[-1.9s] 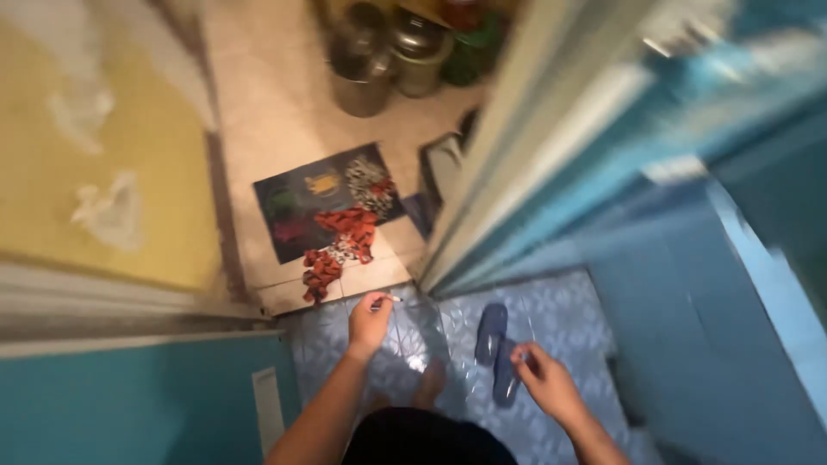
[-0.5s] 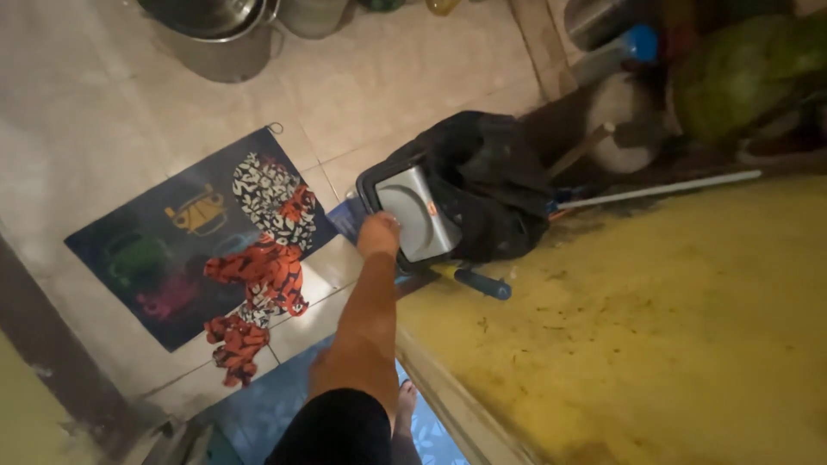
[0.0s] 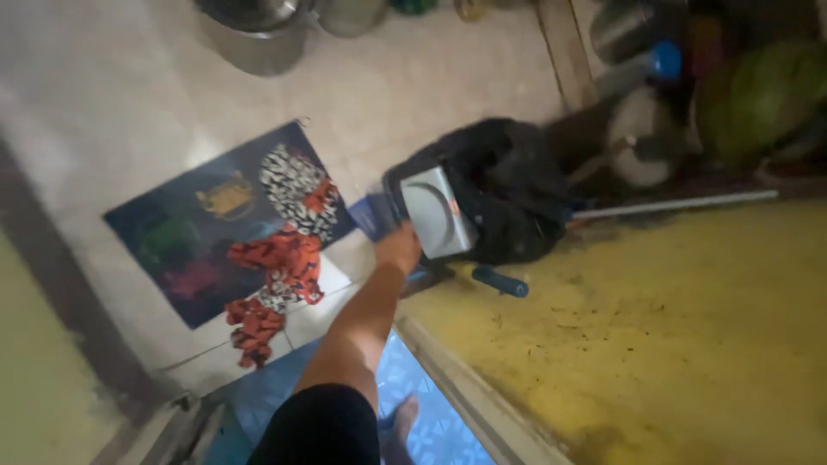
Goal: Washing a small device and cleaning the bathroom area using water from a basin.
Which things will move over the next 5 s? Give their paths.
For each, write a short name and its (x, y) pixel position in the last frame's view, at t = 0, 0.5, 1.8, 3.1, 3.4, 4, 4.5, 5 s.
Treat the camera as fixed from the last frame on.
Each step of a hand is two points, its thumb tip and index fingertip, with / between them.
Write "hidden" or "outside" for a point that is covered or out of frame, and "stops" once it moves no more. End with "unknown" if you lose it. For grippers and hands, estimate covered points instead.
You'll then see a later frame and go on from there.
left hand: (415, 237)/(410, 235) (441, 365)/(432, 358) (645, 449)/(636, 445) (738, 355)/(728, 316) (743, 358)/(731, 319) (691, 405)/(681, 399) (603, 348)/(590, 344) (625, 401)/(614, 394)

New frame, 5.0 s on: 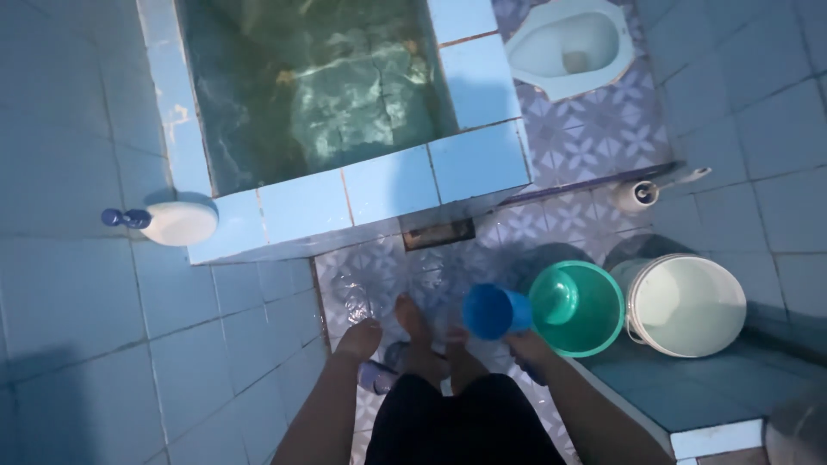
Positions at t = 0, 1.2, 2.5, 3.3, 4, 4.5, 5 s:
blue plastic water dipper: (496, 313) (649, 306) (403, 57) (747, 163) outside (701, 154) outside
left hand: (379, 330)/(380, 327) (357, 283)/(359, 280) (443, 179)/(420, 143) (499, 37)/(476, 5) (499, 28)/(475, 0) stops
right hand: (506, 336)/(509, 342) (621, 306)/(615, 312) (442, 127)/(432, 104) (719, 209)/(712, 220) (718, 37)/(758, 15) (689, 184)/(685, 193) (604, 65)/(619, 54)

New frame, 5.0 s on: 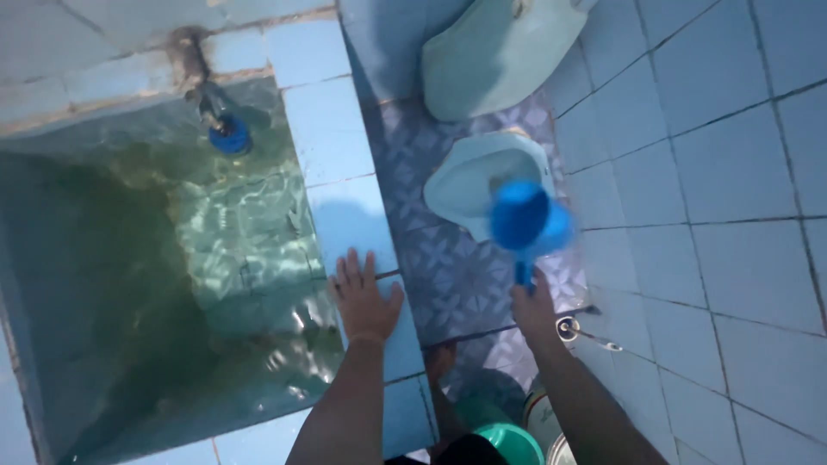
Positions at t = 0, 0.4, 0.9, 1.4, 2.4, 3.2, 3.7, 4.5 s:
blue plastic water dipper: (529, 221) (267, 270) (259, 292) (585, 341) (405, 142) (294, 260) stops
pale green squat toilet cover: (501, 57) (501, 57) (501, 57) (501, 57) (501, 57) (501, 57) (506, 52) (576, 204)
left hand: (396, 284)/(369, 253) (396, 284)/(367, 253) (397, 282)/(372, 253) (401, 245)/(363, 212) (396, 237)/(362, 202) (398, 225)/(366, 190) stops
right hand: (514, 292)/(530, 271) (332, 342)/(313, 307) (323, 349)/(313, 331) (592, 391)/(589, 393) (462, 215)/(451, 190) (500, 74)/(500, 69) (519, 38)/(526, 29) (598, 193)/(608, 203)

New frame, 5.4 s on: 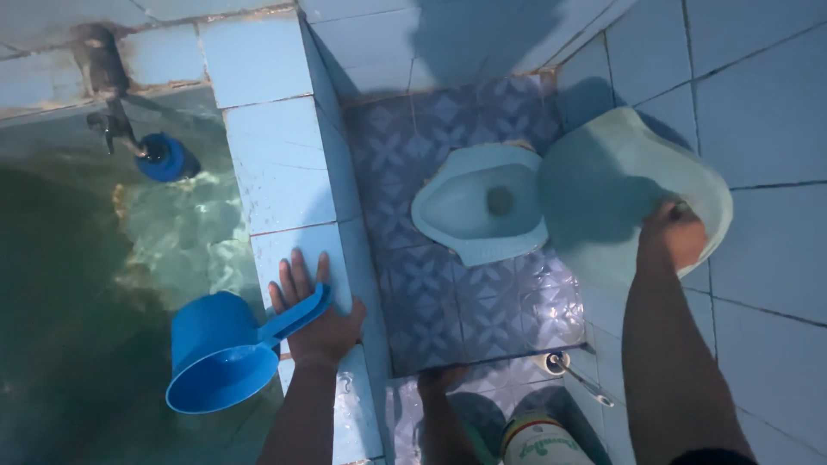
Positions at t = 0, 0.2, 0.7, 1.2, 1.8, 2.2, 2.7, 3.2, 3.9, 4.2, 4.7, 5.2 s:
blue plastic water dipper: (225, 353) (225, 353) (225, 353) (187, 335) (233, 249) (513, 124) (524, 140) (465, 242) (535, 148) (486, 161) (486, 294) (524, 404)
left hand: (359, 300)/(320, 254) (358, 298)/(321, 253) (355, 300)/(320, 255) (360, 299)/(322, 253) (359, 303)/(329, 262) (355, 297)/(318, 253) (356, 291)/(320, 248) (352, 293)/(315, 249) (354, 294)/(316, 249) (353, 294)/(316, 248) (359, 295)/(322, 249) (358, 316)/(337, 279)
right hand: (669, 200)/(659, 216) (682, 199)/(680, 214) (515, 228)/(516, 221) (236, 332)/(236, 320) (278, 289)/(307, 266) (516, 145)/(516, 152) (512, 170)/(515, 170) (476, 269)/(483, 269) (516, 191)/(526, 175) (487, 207)/(497, 190) (497, 352)/(502, 330) (540, 457)/(536, 453)

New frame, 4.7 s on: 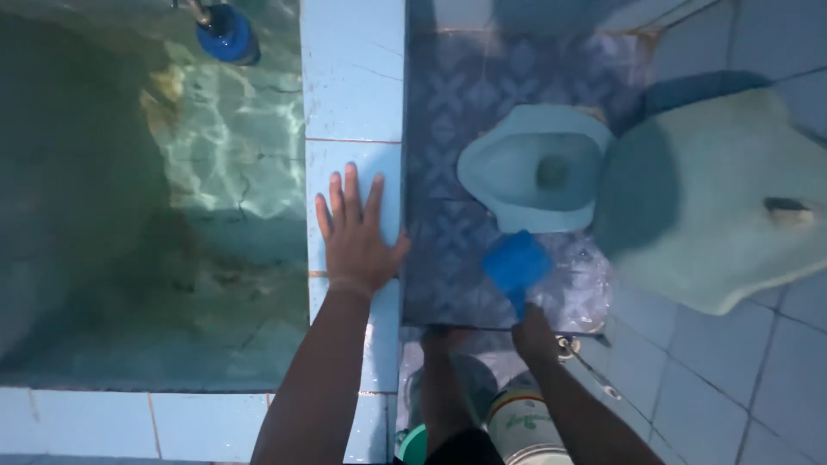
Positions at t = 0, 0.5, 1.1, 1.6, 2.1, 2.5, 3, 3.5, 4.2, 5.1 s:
blue plastic water dipper: (517, 265) (536, 379) (290, 387) (182, 430) (182, 430) (182, 430) (182, 430) (182, 430) (188, 415) (336, 81)
left hand: (405, 234)/(377, 176) (398, 256)/(385, 212) (125, 390)/(102, 366) (102, 382)/(70, 360) (114, 380)/(84, 352) (115, 379)/(88, 351) (114, 380)/(88, 354) (109, 387)/(86, 359) (121, 380)/(97, 354) (111, 385)/(91, 356)
right hand: (516, 324)/(526, 304) (542, 431)/(537, 427) outside/(307, 463) outside/(239, 444) (225, 76)/(232, 57) outside outside (219, 337)/(222, 319) (268, 452)/(273, 442) (338, 142)/(367, 134)

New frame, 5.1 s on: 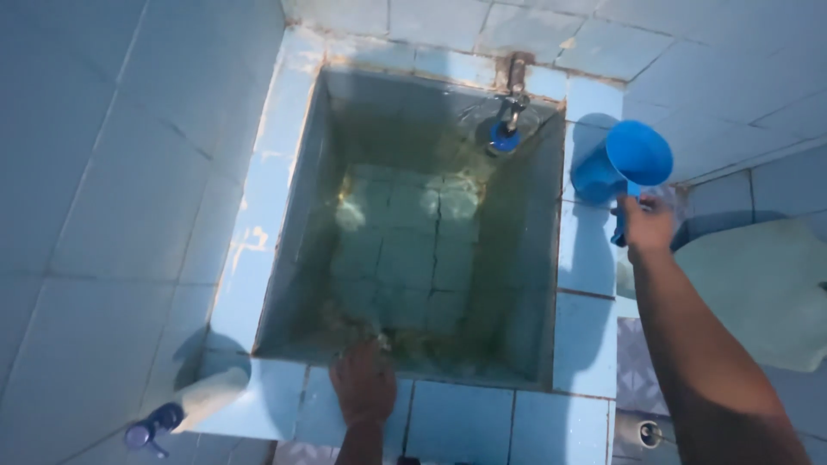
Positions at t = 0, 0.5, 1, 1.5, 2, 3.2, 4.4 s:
blue plastic water dipper: (624, 165) (636, 126) stops
left hand: (385, 365)/(371, 338) (380, 371)/(369, 344) (474, 201)/(467, 186) (516, 142)/(504, 128) (513, 139)/(499, 129) (508, 140)/(500, 127) (515, 142)/(503, 125)
right hand: (624, 196)/(634, 195) (576, 231)/(589, 219) (555, 236)/(590, 211) stops

